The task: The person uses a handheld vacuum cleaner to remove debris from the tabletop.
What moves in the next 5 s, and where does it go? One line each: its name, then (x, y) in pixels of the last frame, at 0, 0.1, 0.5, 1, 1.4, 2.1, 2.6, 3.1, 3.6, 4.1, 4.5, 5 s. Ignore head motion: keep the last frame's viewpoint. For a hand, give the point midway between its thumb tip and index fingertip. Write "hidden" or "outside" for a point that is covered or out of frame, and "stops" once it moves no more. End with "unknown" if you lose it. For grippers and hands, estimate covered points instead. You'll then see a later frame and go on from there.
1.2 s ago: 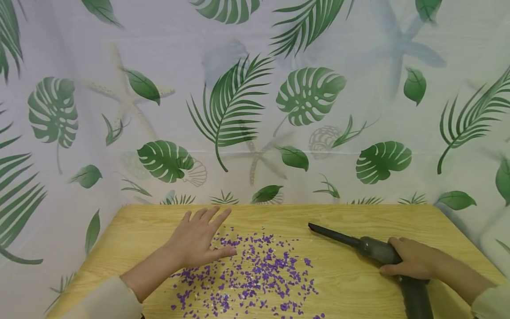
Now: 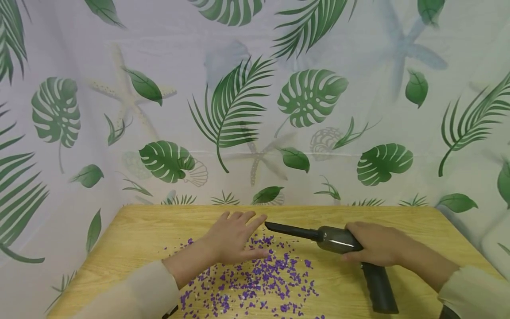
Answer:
black handheld vacuum cleaner: (343, 241) (339, 242) (321, 245) (298, 252) (297, 247) (293, 227) (295, 224) (301, 218) (342, 199) (378, 207) (381, 211) (377, 215)
left hand: (274, 227) (277, 228) (289, 235) (297, 249) (294, 247) (283, 233) (286, 229) (292, 224) (286, 208) (315, 223) (317, 231) (316, 246)
right hand: (343, 242) (338, 242) (320, 242) (304, 250) (302, 242) (307, 243) (312, 240) (314, 226) (356, 212) (391, 221) (392, 224) (391, 226)

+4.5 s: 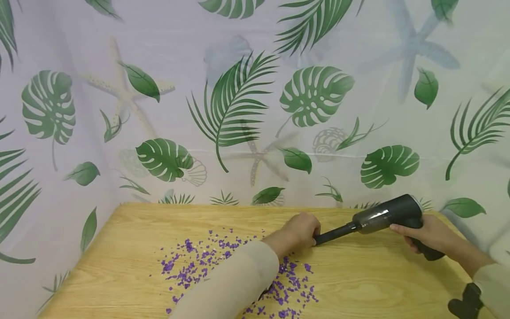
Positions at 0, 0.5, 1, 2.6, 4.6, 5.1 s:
black handheld vacuum cleaner: (385, 215) (381, 219) (380, 220) (368, 235) (367, 245) (377, 215)
left hand: (318, 234) (317, 250) (317, 253) (313, 284) (313, 299) (310, 240)
right hand: (396, 228) (395, 230) (394, 231) (384, 241) (383, 249) (389, 228)

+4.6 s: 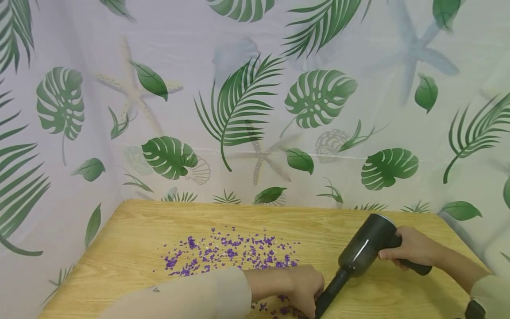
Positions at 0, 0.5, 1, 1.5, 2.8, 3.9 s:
black handheld vacuum cleaner: (367, 245) (377, 216) (379, 211) (360, 211) (357, 219) (359, 235)
left hand: (314, 297) (311, 240) (313, 224) (299, 230) (299, 249) (300, 275)
right hand: (382, 249) (389, 229) (386, 223) (373, 218) (371, 223) (375, 234)

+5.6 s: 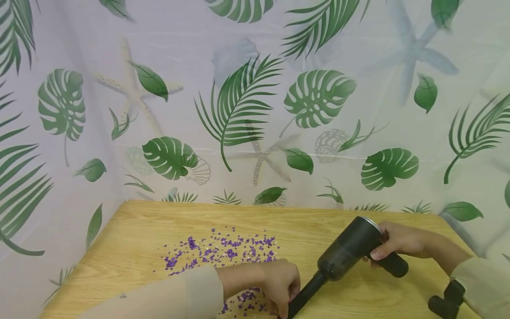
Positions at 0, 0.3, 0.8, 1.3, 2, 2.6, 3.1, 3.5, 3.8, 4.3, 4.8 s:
black handheld vacuum cleaner: (350, 249) (349, 242) (349, 220) (347, 221) (344, 224) (341, 203) (333, 203) (338, 205) (337, 208) (346, 211) (339, 214)
left hand: (290, 295) (287, 281) (291, 253) (290, 253) (287, 256) (287, 219) (280, 216) (284, 222) (282, 225) (288, 232) (283, 239)
right hand: (366, 247) (366, 240) (366, 224) (364, 223) (362, 226) (357, 211) (349, 209) (354, 211) (352, 213) (360, 215) (356, 217)

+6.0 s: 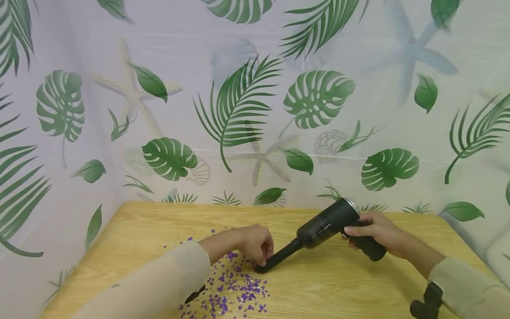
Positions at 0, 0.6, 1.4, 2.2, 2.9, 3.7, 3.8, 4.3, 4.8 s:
black handheld vacuum cleaner: (327, 224) (319, 230) (318, 236) (355, 243) (346, 255) (327, 252) (327, 254) (320, 246) (316, 259)
left hand: (272, 253) (264, 264) (264, 272) (289, 285) (286, 297) (268, 293) (268, 293) (260, 280) (258, 293)
right hand: (346, 226) (339, 231) (339, 234) (375, 243) (365, 250) (346, 247) (346, 248) (341, 245) (338, 254)

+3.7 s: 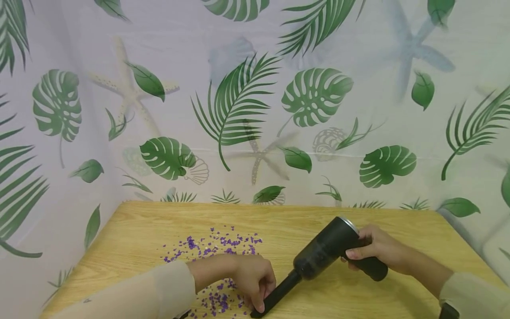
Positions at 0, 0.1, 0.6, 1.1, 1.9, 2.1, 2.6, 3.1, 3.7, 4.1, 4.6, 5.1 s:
black handheld vacuum cleaner: (326, 249) (325, 251) (319, 243) (315, 256) (329, 211) (327, 211) (322, 217) (318, 224) (311, 235) (304, 245) (305, 247) (322, 216)
left hand: (268, 291) (267, 291) (260, 278) (257, 291) (276, 227) (274, 229) (269, 238) (264, 246) (256, 264) (247, 273) (243, 266) (259, 228)
right hand: (344, 245) (345, 245) (340, 243) (337, 251) (343, 214) (342, 214) (339, 221) (335, 227) (330, 238) (324, 247) (323, 249) (336, 222)

